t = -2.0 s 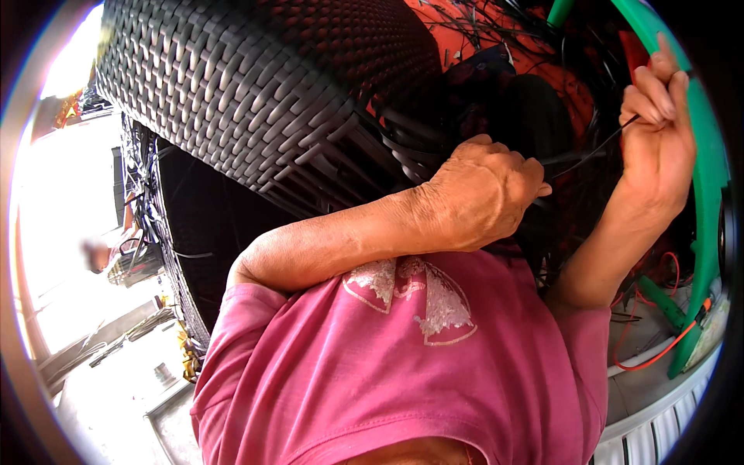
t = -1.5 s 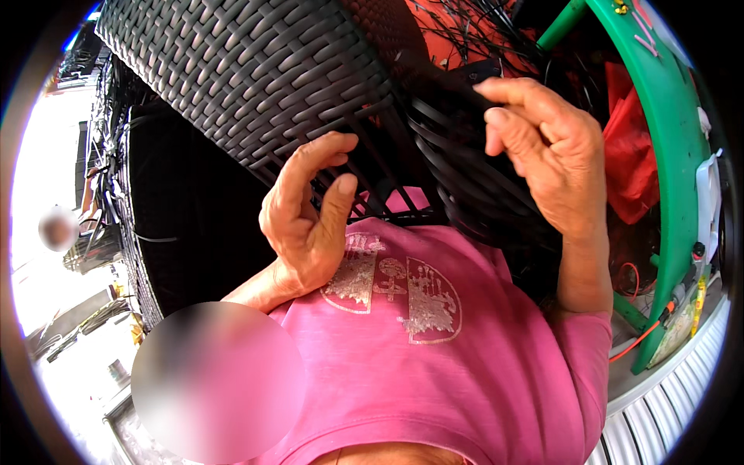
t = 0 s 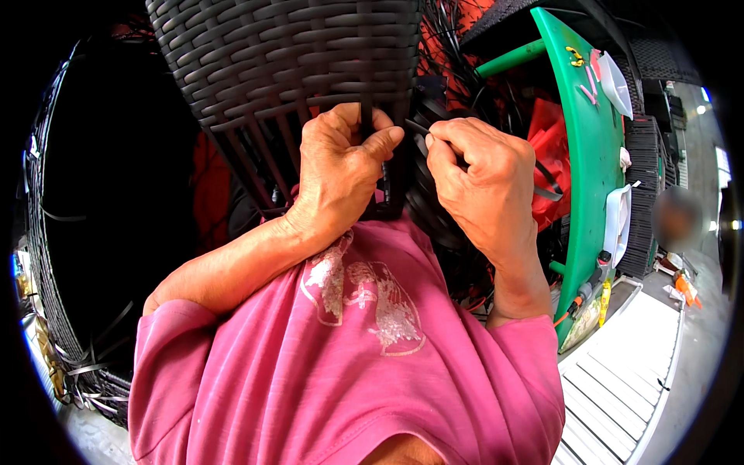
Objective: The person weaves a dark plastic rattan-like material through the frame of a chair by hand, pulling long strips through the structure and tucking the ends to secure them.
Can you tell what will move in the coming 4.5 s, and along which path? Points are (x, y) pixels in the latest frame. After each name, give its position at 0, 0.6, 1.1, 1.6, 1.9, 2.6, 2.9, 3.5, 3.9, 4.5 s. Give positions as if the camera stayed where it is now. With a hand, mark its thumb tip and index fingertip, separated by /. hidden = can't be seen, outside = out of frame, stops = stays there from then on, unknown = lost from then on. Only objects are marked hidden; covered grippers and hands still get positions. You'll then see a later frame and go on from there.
dark plastic rattan strip: (418, 127) (436, 122) (532, 148) (518, 147) (511, 152) (517, 138) (491, 146) (480, 135) (284, 132) (181, 151)
left hand: (397, 128)/(391, 137) (373, 139)/(382, 135) (365, 152)/(377, 136) (328, 168)/(331, 138) (327, 162)/(326, 159) (304, 167)/(298, 153) (267, 191)/(261, 192) (249, 161)/(254, 133) (198, 150)/(198, 151) (65, 142)/(68, 127)
right hand: (440, 140)/(439, 137) (421, 141)/(411, 120) (393, 145)/(388, 134) (372, 148)/(370, 143) (359, 150)/(344, 133) (316, 149)/(309, 137) (286, 179)/(261, 165) (270, 158)/(268, 149) (278, 165)/(267, 152) (410, 149)/(431, 142)

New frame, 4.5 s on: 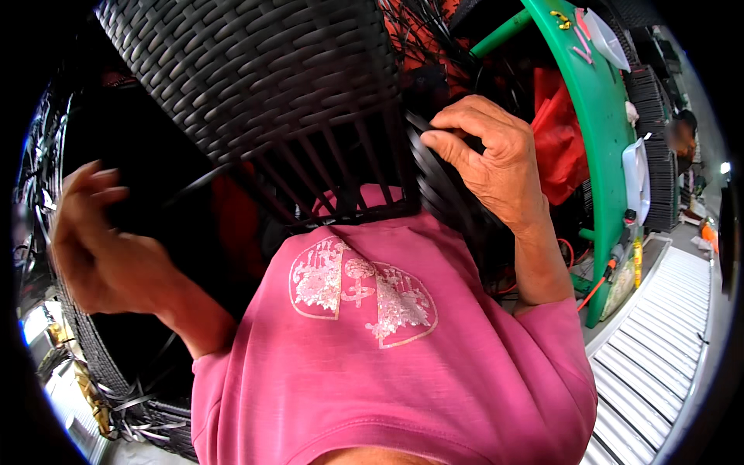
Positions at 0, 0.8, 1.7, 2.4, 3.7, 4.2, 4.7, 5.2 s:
dark plastic rattan strip: hidden (368, 164) (339, 204) (536, 134) (326, 157) (331, 173) (294, 177) (256, 224)
left hand: (86, 188)/(87, 174) (369, 233)/(384, 195) (398, 222)/(402, 211) (363, 169)/(358, 145) (321, 185)/(318, 143) (312, 181)/(320, 173) (281, 194)/(271, 159) (269, 236)/(263, 240)
right hand: (424, 139)/(443, 128) (461, 135)/(461, 107) (411, 217)/(410, 157) (406, 154)/(396, 142) (380, 163)/(382, 167) (369, 176)/(361, 169) (328, 183)/(323, 177) (289, 221)/(259, 206)

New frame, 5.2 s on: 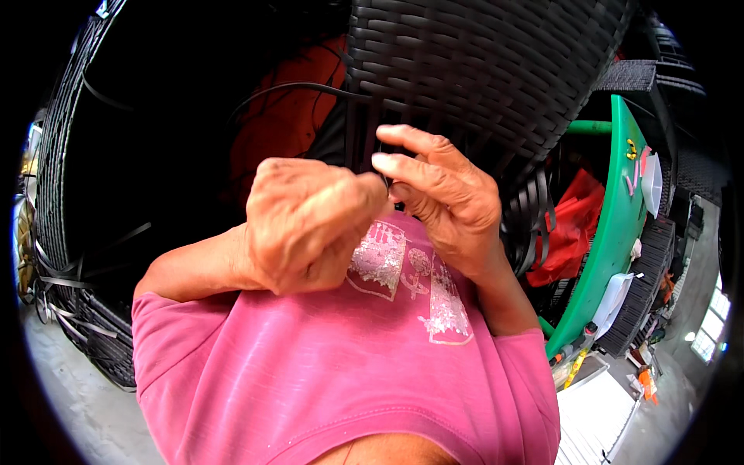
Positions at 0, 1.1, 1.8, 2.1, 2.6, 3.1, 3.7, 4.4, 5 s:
dark plastic rattan strip: (385, 177) (333, 106) (252, 60) (282, 72) (290, 75) (290, 75) (290, 75) (290, 75) (296, 114)
left hand: (374, 194)/(375, 196) (275, 77)/(280, 85) (351, 118)/(360, 116) (401, 142)/(428, 144) (453, 145)/(475, 142) (434, 138)/(452, 137) (444, 169)/(432, 162) (479, 156)/(489, 152) (478, 134)/(482, 133)
right hand: (388, 189)/(381, 158) (386, 168)/(391, 138) (496, 166)/(502, 154) (567, 187)/(582, 185) (504, 200)/(520, 204) (486, 219)/(503, 213) (527, 165)/(542, 154) (510, 155)/(510, 144) (506, 132)/(509, 131)

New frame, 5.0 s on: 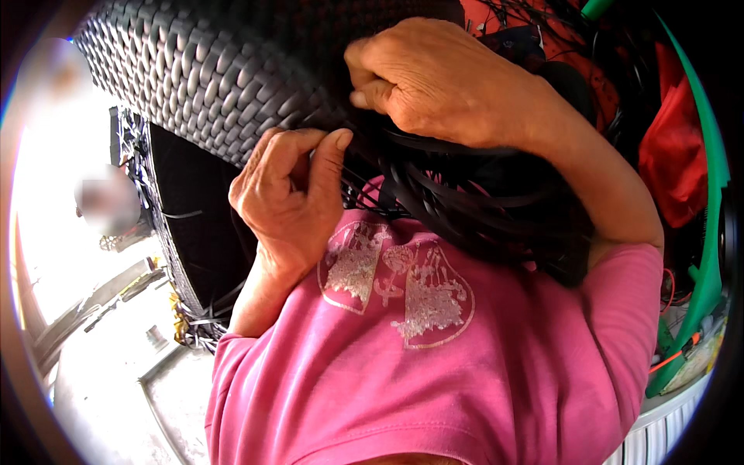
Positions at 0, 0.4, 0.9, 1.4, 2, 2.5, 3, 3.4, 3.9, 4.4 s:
dark plastic rattan strip: (250, 197) (268, 206) (276, 148) (228, 186) stops
dark plastic rattan strip: hidden hidden hidden hidden (465, 262) (460, 368) (477, 280) (591, 262) (598, 214) (639, 184)
left hand: (325, 132)/(320, 133) (269, 170)/(263, 170) (266, 167)/(262, 177) (165, 229)/(176, 216) (407, 251)/(405, 220) (457, 265)/(437, 215) (488, 241)/(489, 186) (457, 238)/(481, 193) (463, 271)/(477, 211) (401, 290)/(381, 221)
right hand: (367, 93)/(378, 86) (414, 104)/(393, 86) (421, 144)/(410, 128) (424, 235)/(428, 222) (433, 180)/(424, 119) (490, 322)/(478, 284) (497, 358)/(489, 364) (710, 271)/(695, 283) unknown

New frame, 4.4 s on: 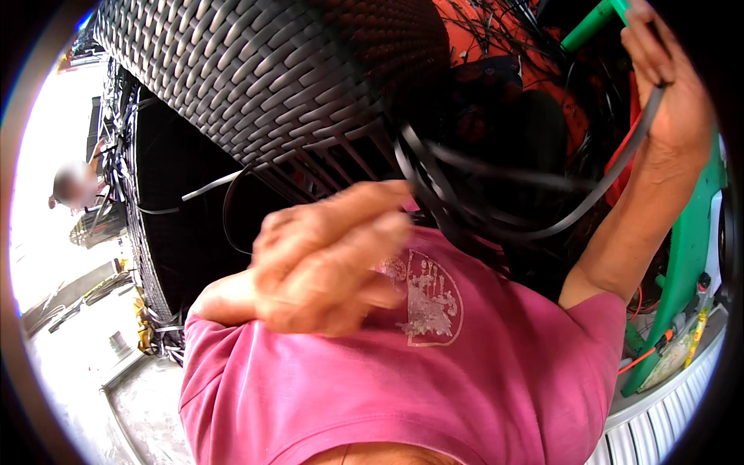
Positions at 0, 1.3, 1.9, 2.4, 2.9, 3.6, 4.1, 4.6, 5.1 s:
dark plastic rattan strip: (604, 186) (404, 130) (418, 132) (417, 140) (378, 245) (509, 116) (483, 166) (393, 171) (446, 140)
left hand: (408, 269)/(397, 203) (388, 149)/(384, 148) (404, 141)/(395, 148) (385, 151)/(385, 131) (312, 273)/(322, 275) (356, 180)/(352, 170) (327, 189)/(321, 157) (288, 222)/(284, 214) (296, 181)/(300, 167)

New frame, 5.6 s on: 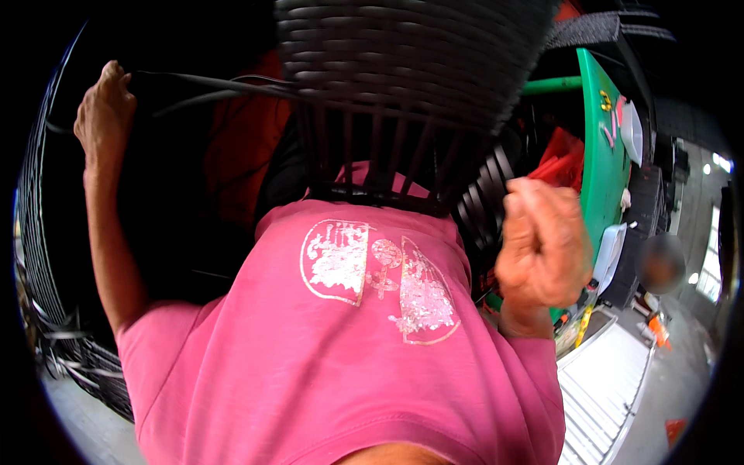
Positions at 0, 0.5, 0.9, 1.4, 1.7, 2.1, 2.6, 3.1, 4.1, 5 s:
dark plastic rattan strip: (203, 80) (212, 91) (232, 116) stops
dark plastic rattan strip: hidden hidden (487, 280) (488, 290) (535, 267) (548, 231) (500, 315) (454, 329) (515, 263) (549, 198)
left hand: (117, 78)/(118, 68) (367, 102)/(406, 76) (469, 205)/(495, 200) (451, 225)/(491, 212) (478, 230)/(506, 200) (490, 249)/(522, 217) (518, 247)/(527, 229) (453, 264)/(458, 259) (491, 149)/(457, 180) (437, 154)/(436, 153)
right hand: (505, 186)/(514, 177) (494, 188)/(510, 174) (513, 272)/(519, 257) (484, 164)/(482, 149) (528, 221)/(543, 214) (585, 297)/(583, 286) (526, 238)/(538, 220) (498, 312)/(520, 274) (459, 346)/(442, 333) (454, 169)/(464, 166)

